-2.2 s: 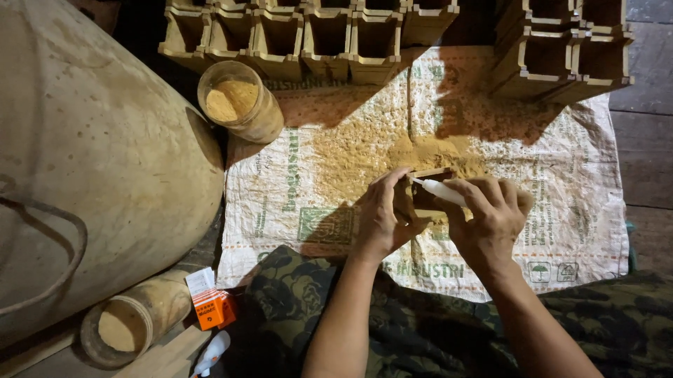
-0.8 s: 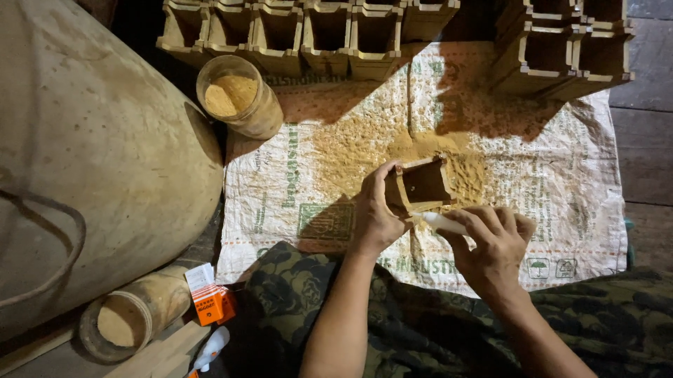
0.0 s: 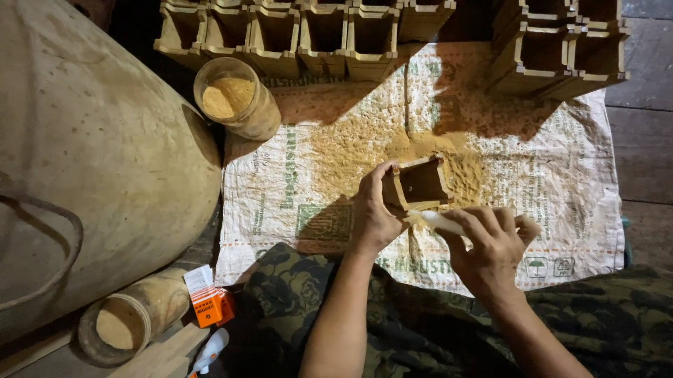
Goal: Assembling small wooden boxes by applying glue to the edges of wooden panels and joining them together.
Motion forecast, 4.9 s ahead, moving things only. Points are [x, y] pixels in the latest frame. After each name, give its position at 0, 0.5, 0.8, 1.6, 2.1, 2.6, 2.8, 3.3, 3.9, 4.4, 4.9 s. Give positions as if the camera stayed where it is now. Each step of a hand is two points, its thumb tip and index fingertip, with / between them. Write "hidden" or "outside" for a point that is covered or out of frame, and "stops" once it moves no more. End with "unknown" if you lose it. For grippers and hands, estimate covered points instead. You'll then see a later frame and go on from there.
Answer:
small white glue bottle: [444, 222] [452, 221] [495, 202] [504, 208] hidden hidden hidden [500, 209] stops
small open wooden box: [416, 186] [414, 186] [416, 186] [402, 180] [416, 193] [478, 168] [491, 135] [482, 55] [478, 56] [484, 54] [484, 54]
left hand: [407, 211]/[394, 163] [410, 215]/[392, 161] [419, 213]/[391, 160] [421, 207]/[372, 161] [425, 215]/[380, 162] [421, 200]/[392, 156] [412, 188]/[389, 156] [410, 183]/[390, 156] [409, 177]/[391, 156] [402, 167]/[391, 155] [401, 165]/[394, 155]
right hand: [440, 220]/[445, 213] [450, 218]/[457, 214] [486, 209]/[500, 191] [496, 211]/[514, 198] [434, 224]/[438, 194] [466, 204]/[476, 188] [481, 168]/[489, 156] [487, 79]/[483, 74] [497, 78]/[479, 62] outside outside

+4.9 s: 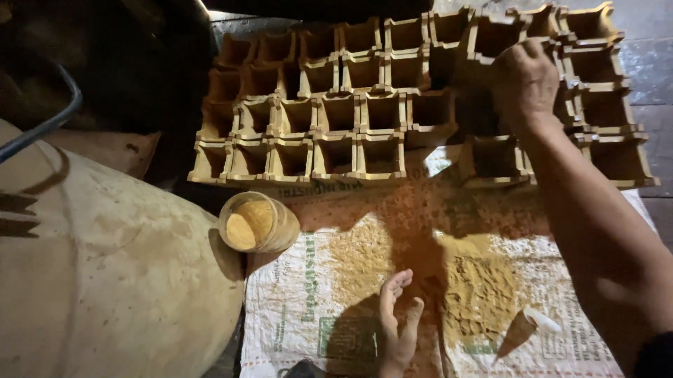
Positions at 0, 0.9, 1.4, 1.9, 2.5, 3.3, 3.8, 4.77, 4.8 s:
small open wooden box: [492, 162] [492, 162] [492, 162] [492, 162] [457, 174] [486, 162] [493, 158] stops
small open wooden box: [494, 47] outside [374, 339] [374, 319] [376, 303] [377, 302] [378, 300] [410, 321] [410, 321]
left hand: [416, 294]/[409, 273] outside/[429, 369] [357, 338]/[348, 318] [361, 325]/[339, 313] [357, 311]/[333, 314] [361, 313]/[341, 309] [367, 312]/[346, 301] [404, 342]/[380, 316] [405, 342]/[380, 315]
right hand: [504, 56]/[505, 66] outside/[432, 373] outside/[482, 359] [497, 254]/[503, 239] [447, 225]/[437, 211] [486, 192]/[486, 190] [466, 267]/[472, 251] [450, 316]/[453, 304] [449, 316]/[453, 303]

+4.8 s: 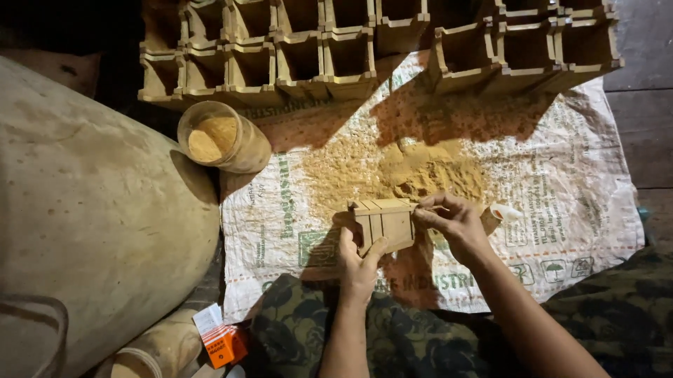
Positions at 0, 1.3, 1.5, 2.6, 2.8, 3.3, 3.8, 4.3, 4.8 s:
left hand: [379, 247]/[355, 228] [384, 251]/[368, 235] [383, 249]/[369, 234] [395, 251]/[370, 239] [396, 249]/[371, 234] [395, 252]/[371, 239] [389, 245]/[366, 239] [384, 252]/[370, 239] [391, 252]/[367, 224]
right hand: [419, 214]/[423, 202] [416, 219]/[423, 206] [411, 227]/[420, 208] [412, 218]/[423, 202] [403, 231]/[418, 206] [396, 229]/[414, 203] [442, 216]/[448, 212] [402, 209]/[402, 210] [392, 249]/[390, 222]

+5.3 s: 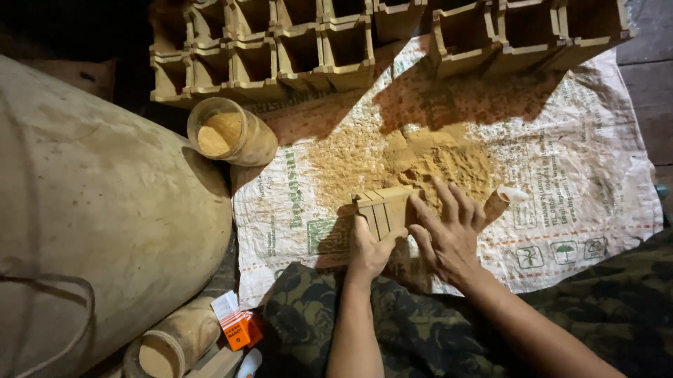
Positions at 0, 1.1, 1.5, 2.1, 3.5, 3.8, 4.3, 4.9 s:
left hand: [399, 238]/[376, 215] [403, 232]/[381, 216] [395, 237]/[376, 220] [396, 240]/[375, 222] [383, 243]/[370, 212] [379, 243]/[372, 220] [395, 235]/[375, 224] [397, 232]/[378, 230]
right hand: [411, 225]/[412, 198] [418, 222]/[418, 199] [422, 220]/[425, 205] [438, 183]/[436, 176] [396, 198]/[389, 187] [387, 188]/[386, 179] [436, 172]/[437, 165] [394, 206]/[388, 198]

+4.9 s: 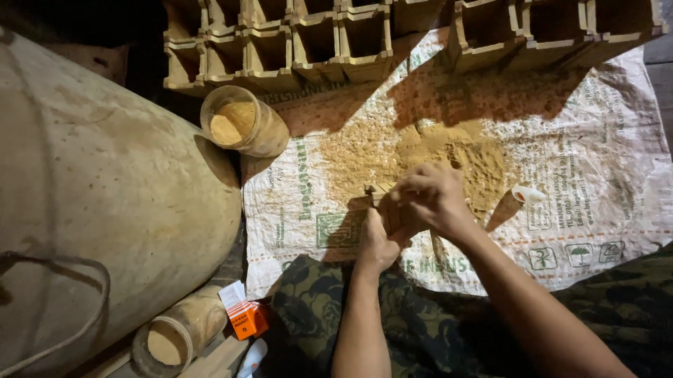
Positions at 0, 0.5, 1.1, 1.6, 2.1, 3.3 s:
left hand: [409, 229]/[389, 226] [406, 239]/[387, 223] [413, 228]/[397, 208] [400, 237]/[389, 217] [406, 234]/[387, 221] [389, 240]/[386, 228]
right hand: [408, 202]/[402, 193] [387, 195]/[396, 186] [386, 197]/[387, 184] [412, 172]/[410, 165] [448, 174]/[449, 176] [395, 189]/[389, 178]

